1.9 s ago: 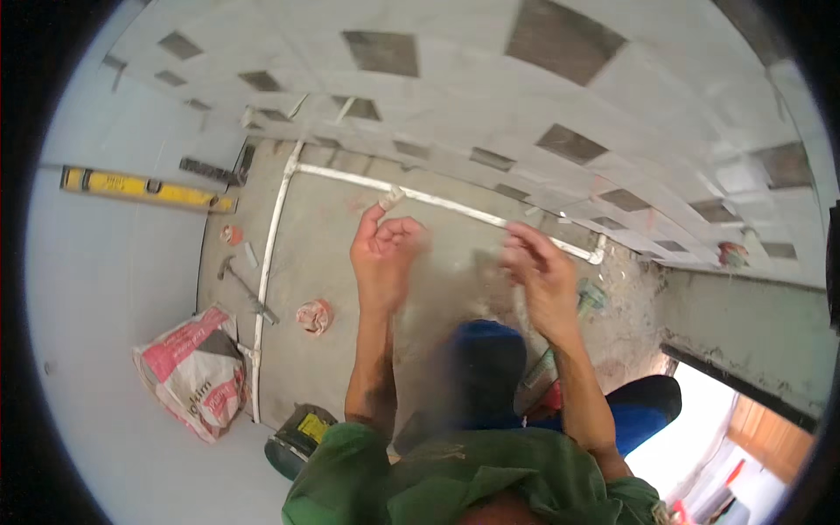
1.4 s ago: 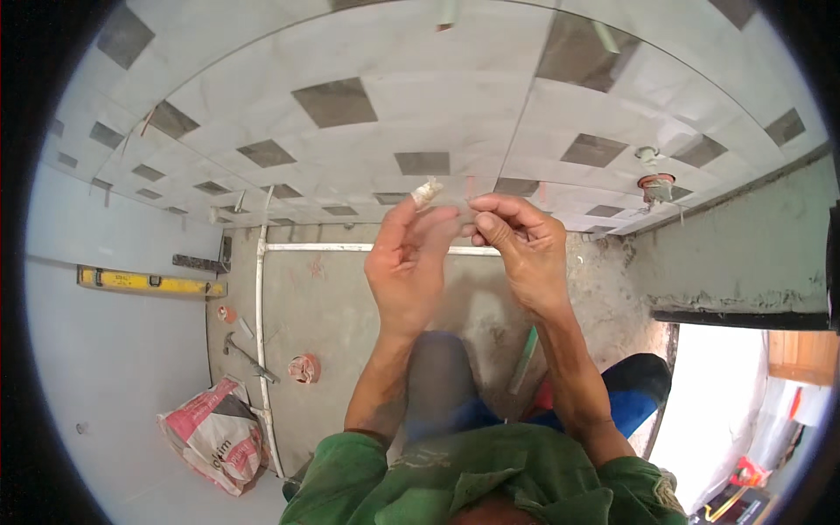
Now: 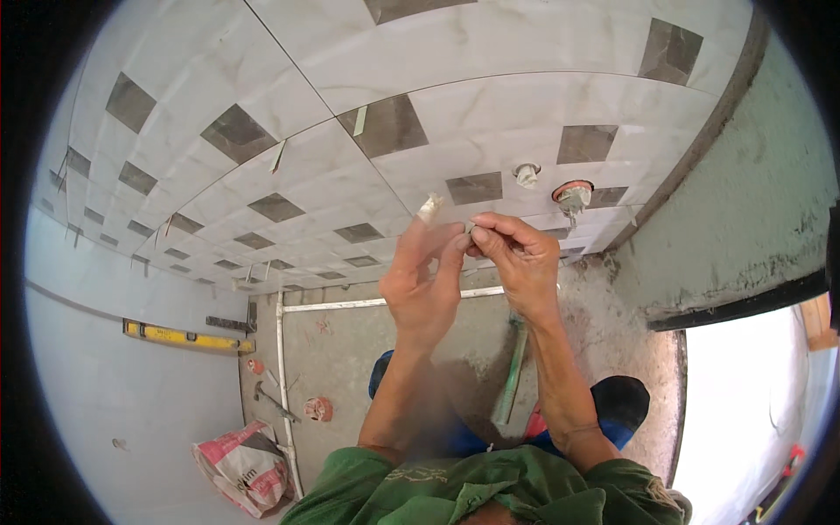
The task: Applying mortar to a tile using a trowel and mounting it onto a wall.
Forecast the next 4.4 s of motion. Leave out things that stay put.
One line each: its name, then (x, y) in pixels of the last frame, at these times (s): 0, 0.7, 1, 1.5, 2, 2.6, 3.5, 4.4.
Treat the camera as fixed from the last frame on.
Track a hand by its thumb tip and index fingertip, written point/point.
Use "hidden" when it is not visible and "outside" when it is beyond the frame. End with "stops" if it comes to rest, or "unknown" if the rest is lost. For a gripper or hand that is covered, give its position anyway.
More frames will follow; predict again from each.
small orange tile spacer strip: (469, 230) (534, 184) (574, 160) (572, 155) (609, 107) hidden hidden hidden
left hand: (458, 237)/(433, 203) (554, 190)/(520, 144) (601, 165)/(575, 119) (601, 158)/(573, 115) (631, 110)/(636, 79) (651, 101)/(663, 80) (666, 88)/(691, 81) (669, 88)/(693, 79)
right hand: (477, 228)/(475, 213) (569, 192)/(571, 179) (657, 152)/(658, 137) (700, 105)/(703, 91) (721, 47)/(722, 49) (719, 40)/(725, 51) (720, 36)/(722, 40) (725, 42)/(729, 57)

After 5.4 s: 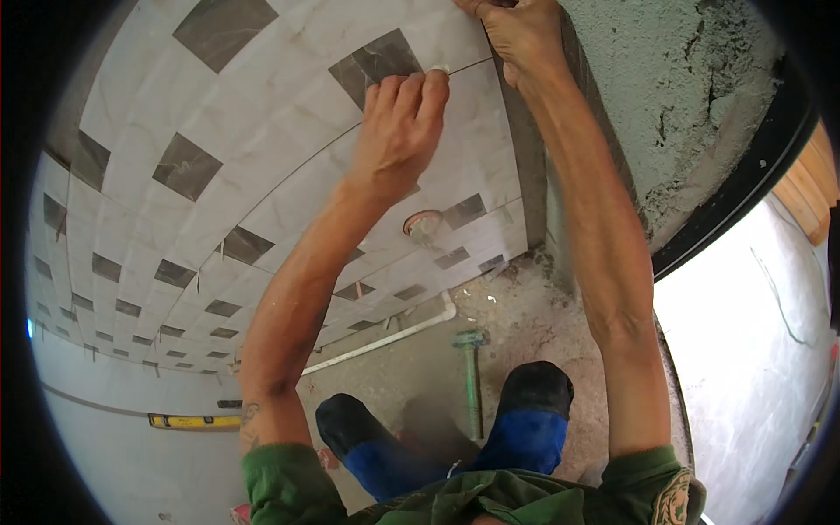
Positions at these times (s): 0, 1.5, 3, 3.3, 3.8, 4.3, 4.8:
left hand: (430, 95)/(445, 70) (310, 224)/(279, 209) (218, 255)/(197, 254) (220, 252)/(200, 252) (221, 257)/(201, 255) (225, 256)/(202, 250) (229, 253)/(205, 244)
right hand: outside/(470, 4) (509, 76)/(520, 62) (528, 57)/(536, 46) stops

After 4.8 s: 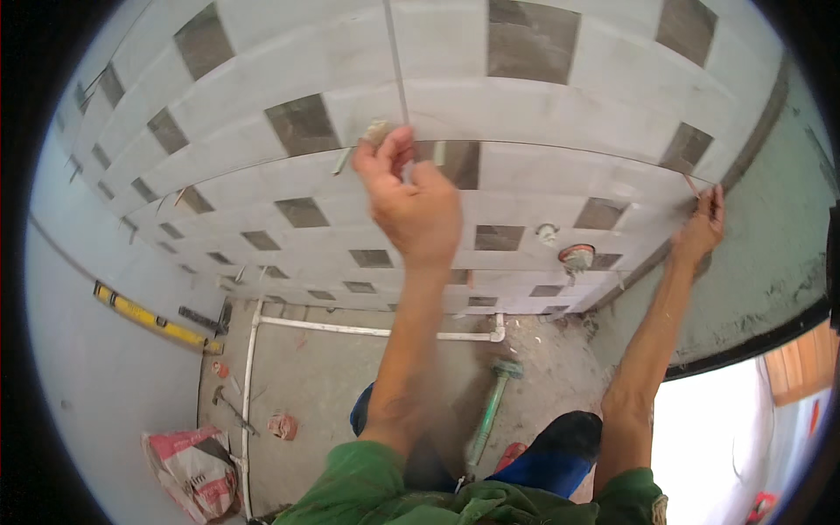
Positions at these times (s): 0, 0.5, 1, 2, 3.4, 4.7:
left hand: (416, 160)/(382, 126) (402, 155)/(371, 130) (398, 154)/(367, 131) (409, 168)/(360, 155) (417, 138)/(393, 37) (390, 121)/(334, 89)
right hand: (706, 186)/(714, 179) (699, 180)/(707, 176) (697, 177)/(707, 172) (708, 171)/(708, 177) (473, 141)/(511, 125) (458, 120)/(492, 114)

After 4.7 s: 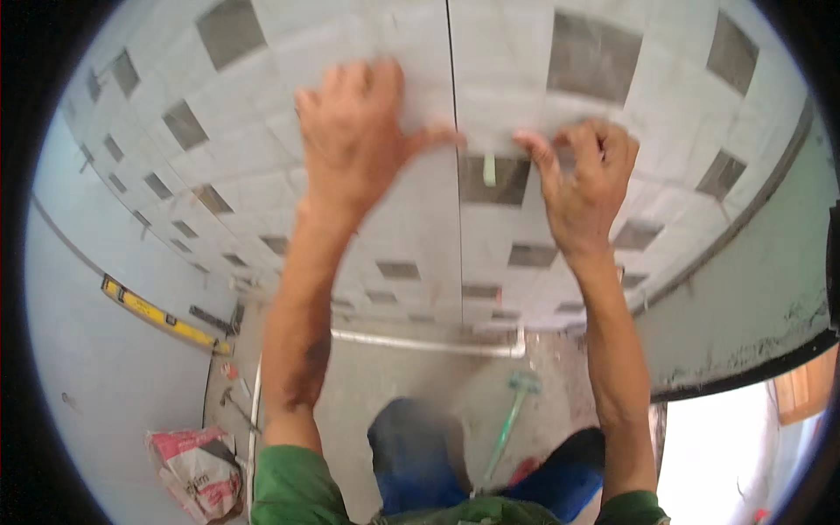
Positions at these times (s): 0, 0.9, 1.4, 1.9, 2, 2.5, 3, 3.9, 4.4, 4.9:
left hand: (451, 132)/(394, 92) outside outside outside (488, 5)/outside (452, 63)/outside (549, 90)/(545, 41) (665, 224)/(646, 207) (406, 408)/(401, 396) (361, 472)/(353, 453)
right hand: (522, 139)/(558, 136) outside outside (738, 111)/(758, 93) (764, 172)/(774, 169) (736, 203)/(735, 205) (737, 206)/(738, 204) (743, 210)/(743, 203) unknown

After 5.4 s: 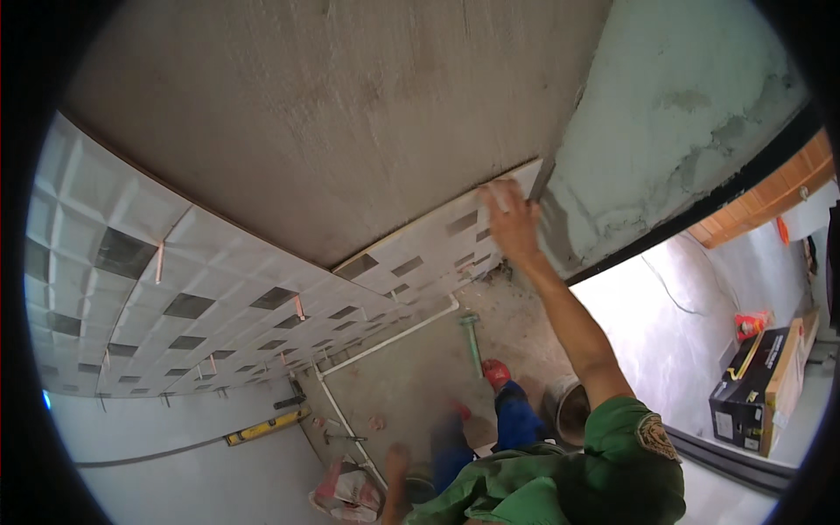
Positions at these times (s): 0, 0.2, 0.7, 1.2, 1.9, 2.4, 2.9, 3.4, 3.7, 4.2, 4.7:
white ceramic tile with gray squares: hidden hidden hidden (517, 483) (517, 483) (514, 473) (513, 472) (523, 482) (524, 476) (510, 468) (507, 469)
left hand: (406, 441)/(400, 436) (420, 439)/(413, 433) (450, 453)/(440, 442) (394, 464)/(397, 455) (385, 466)/(393, 444) (367, 483)/(370, 462) (369, 493)/(370, 472) (373, 500)/(375, 480) (364, 493)/(364, 470) (370, 494)/(368, 472) (451, 475)/(475, 458)
right hand: (496, 208)/(485, 183) (544, 185)/(542, 161) (480, 105)/(521, 74) (497, 438)/(497, 437) (465, 497)/(469, 499) (493, 481)/(502, 498) (492, 478)/(503, 496) (501, 489)/(503, 498) (499, 489)/(503, 497) (496, 472)/(497, 477) (494, 480)/(497, 481)

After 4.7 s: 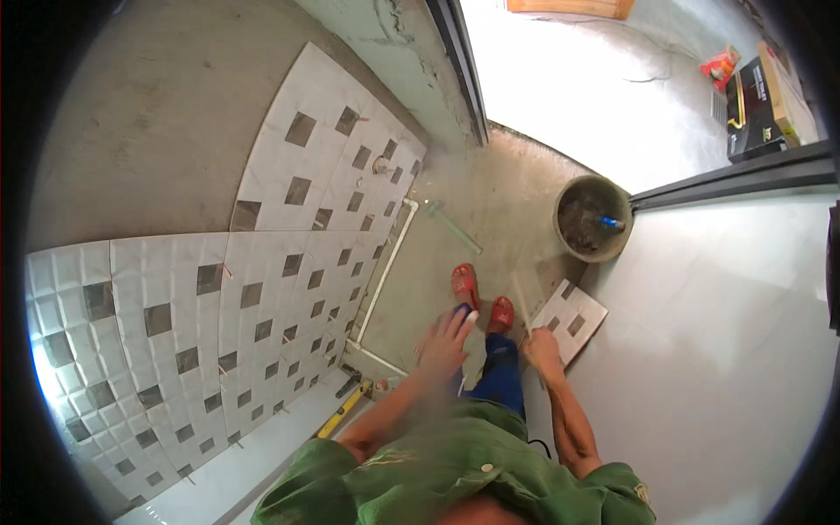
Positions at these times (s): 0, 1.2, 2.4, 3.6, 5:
white ceramic tile with gray squares: (524, 312) (420, 272) (420, 272) (424, 276) (415, 273)
left hand: (466, 347)/(473, 314) (414, 340)/(408, 350) (422, 339)/(417, 349) (432, 339)/(427, 350) (424, 335)/(419, 338)
right hand: (528, 334)/(535, 335) (391, 98)/(377, 86) (385, 82)/(370, 73) (393, 92)/(383, 87) (383, 97)/(377, 90)

